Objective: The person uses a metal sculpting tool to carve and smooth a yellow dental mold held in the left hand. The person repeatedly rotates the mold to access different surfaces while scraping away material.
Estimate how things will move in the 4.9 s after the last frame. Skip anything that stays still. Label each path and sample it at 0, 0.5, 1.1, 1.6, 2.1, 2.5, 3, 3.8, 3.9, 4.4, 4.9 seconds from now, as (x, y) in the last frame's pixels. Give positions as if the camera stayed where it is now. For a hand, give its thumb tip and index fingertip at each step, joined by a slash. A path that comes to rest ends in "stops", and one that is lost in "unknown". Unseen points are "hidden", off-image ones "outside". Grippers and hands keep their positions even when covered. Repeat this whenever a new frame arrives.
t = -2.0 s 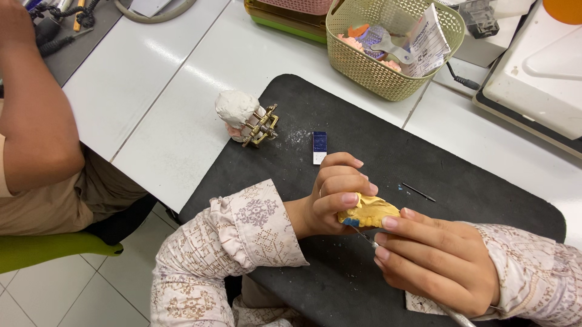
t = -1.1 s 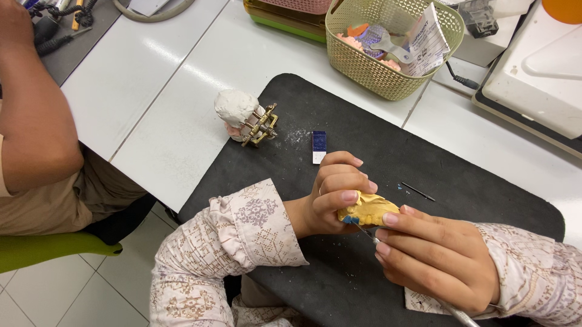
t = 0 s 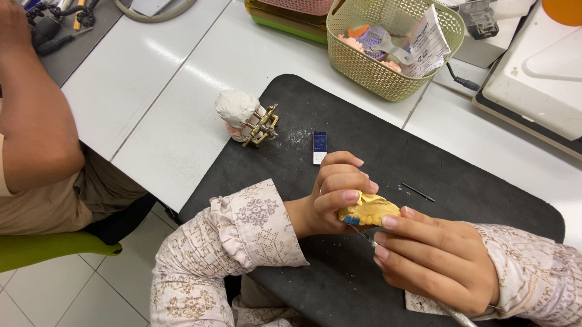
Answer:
yellow dental mold with blue wax: (369, 210) (373, 184) (373, 195) (374, 205) (362, 217) (360, 216) (372, 194) (358, 210) (359, 216) (357, 230) (359, 232)
metal sculpting tool: (415, 277) (422, 245) (444, 263) (448, 286) (424, 285) (416, 285) (431, 262) (433, 275) (429, 279) (427, 283) (428, 285)
left hand: (389, 219)/(358, 195) (389, 190)/(370, 165) (394, 206)/(356, 176) (386, 209)/(358, 199) (368, 224)/(333, 227) (367, 222)/(332, 224) (386, 222)/(347, 191) (388, 210)/(349, 225) (389, 214)/(351, 231) (385, 226)/(352, 244) (386, 234)/(352, 243)
right hand: (379, 255)/(380, 242) (395, 223)/(384, 204) (397, 239)/(407, 240) (417, 287)/(415, 265) (385, 250)/(378, 253) (394, 271)/(389, 265) (404, 246)/(413, 244) (397, 253)/(412, 247) (397, 256)/(407, 250) stops

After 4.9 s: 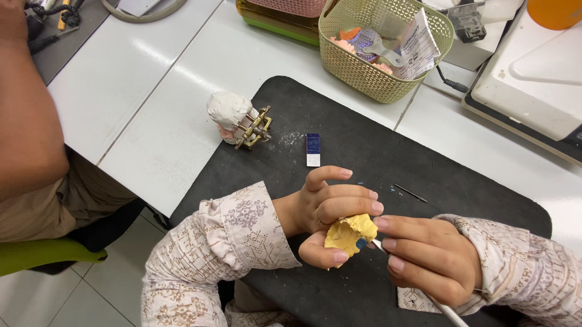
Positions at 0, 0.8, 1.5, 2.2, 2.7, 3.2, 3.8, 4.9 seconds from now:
yellow dental mold with blue wax: (351, 234) (348, 236) (349, 228) (349, 228) (349, 227) (350, 223) (351, 223) (358, 219)
metal sculpting tool: (420, 286) (422, 286) (435, 284) (438, 284) (441, 285) (459, 280) (448, 282) (444, 277)
left hand: (378, 236)/(344, 245) (381, 242)/(343, 244) (380, 243)/(341, 235) (381, 246)/(342, 234) (381, 244)/(342, 234) (382, 236)/(343, 232) (385, 233)/(347, 233) (370, 227)/(366, 248)
right hand: (387, 261)/(397, 254) (391, 264)/(398, 257) (395, 266)/(405, 255) (397, 266)/(404, 253) (396, 264)/(406, 251) (401, 258)/(408, 241) (399, 256)/(406, 243) (394, 250)/(402, 235)

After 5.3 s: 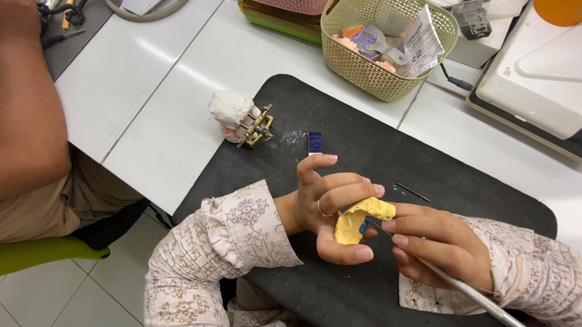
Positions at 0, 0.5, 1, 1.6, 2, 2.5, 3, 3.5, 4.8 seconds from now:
yellow dental mold with blue wax: (359, 217) (358, 209) (359, 210) (359, 215) (356, 216) (357, 218) (354, 222) (358, 212) (351, 126)
metal sculpting tool: (444, 275) (442, 272) (441, 272) (439, 273) (437, 274) (430, 276) (423, 278) (428, 276) (420, 169)
left hand: (372, 224)/(370, 250) (375, 220)/(367, 240) (373, 213)/(373, 249) (379, 209)/(369, 255) (382, 215)/(364, 254) (383, 220)/(362, 254) (380, 226)/(359, 255) (383, 215)/(364, 244) (373, 161)/(347, 122)
right hand: (393, 248)/(404, 234) (396, 242)/(406, 230) (392, 239)/(400, 228) (391, 240)/(397, 227) (387, 241)/(391, 228) (385, 242)/(390, 230) (381, 243)/(389, 233) (391, 241)/(392, 230) (404, 163)/(405, 164)

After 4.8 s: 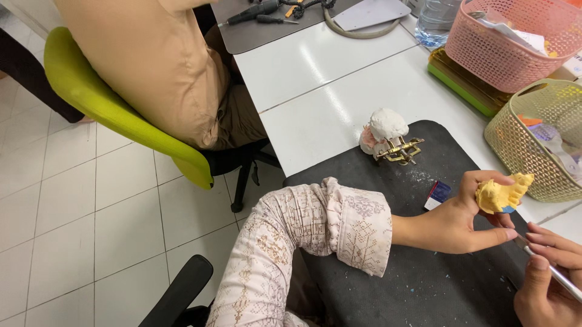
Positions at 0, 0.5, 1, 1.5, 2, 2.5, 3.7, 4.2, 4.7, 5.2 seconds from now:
yellow dental mold with blue wax: (502, 194) (506, 196) (511, 197) (515, 204) (530, 228) (521, 238) (521, 236) (521, 223) (514, 230) (510, 213)
metal sculpting tool: (555, 273) (551, 270) (549, 261) (571, 313) (565, 287) (571, 293) (576, 288) (537, 308) (531, 306) outside
left hand: (508, 236)/(501, 189) (506, 233)/(504, 191) (509, 231)/(508, 188) (509, 235)/(515, 189) (513, 254)/(540, 207) (497, 243)/(529, 211) (506, 252)/(548, 218) (504, 245)/(540, 211) (503, 256)/(533, 224) (514, 246)/(511, 213)
right hand: (537, 258)/(534, 260) (535, 253)/(532, 256) (555, 270)/(538, 264) (576, 262)/(556, 239) (551, 243)/(562, 221) (546, 254)/(558, 244) (535, 253)/(575, 241) (514, 269)/(524, 263) (517, 263)/(525, 255) (517, 293)/(520, 297)

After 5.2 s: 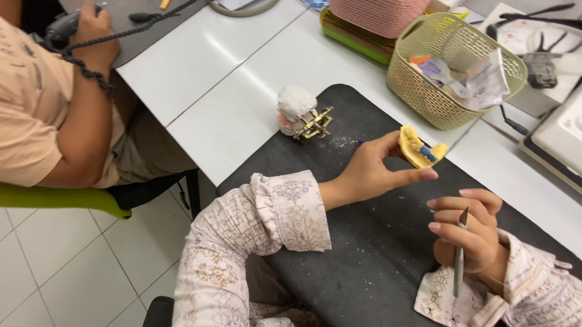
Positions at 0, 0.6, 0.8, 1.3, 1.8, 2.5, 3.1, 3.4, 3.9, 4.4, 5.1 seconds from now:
yellow dental mold with blue wax: (419, 151) (420, 171) (421, 173) (412, 186) (418, 184) (429, 177) stops
metal sculpting tool: (460, 253) (470, 243) (479, 247) (480, 268) (472, 263) (482, 262) (468, 266) (468, 266) (468, 267) (466, 264) (486, 265)
left hand: (428, 180)/(422, 150) (423, 204)/(422, 168) (426, 207)/(427, 166) (423, 215)/(422, 165) (410, 227)/(435, 164) (421, 206)/(427, 145) (419, 213)/(428, 143) (418, 215)/(429, 142) (417, 214)/(429, 142) (416, 210)/(429, 142) (418, 207)/(431, 145)
right hand: (439, 220)/(441, 224) (448, 209)/(462, 212) (462, 221)/(471, 212) (436, 240)/(447, 221) (430, 236)/(449, 225) (434, 231)/(447, 219) (429, 234)/(435, 224) (427, 234)/(435, 225) (425, 234)/(437, 224) (423, 232)/(437, 224) (430, 234)/(448, 222)

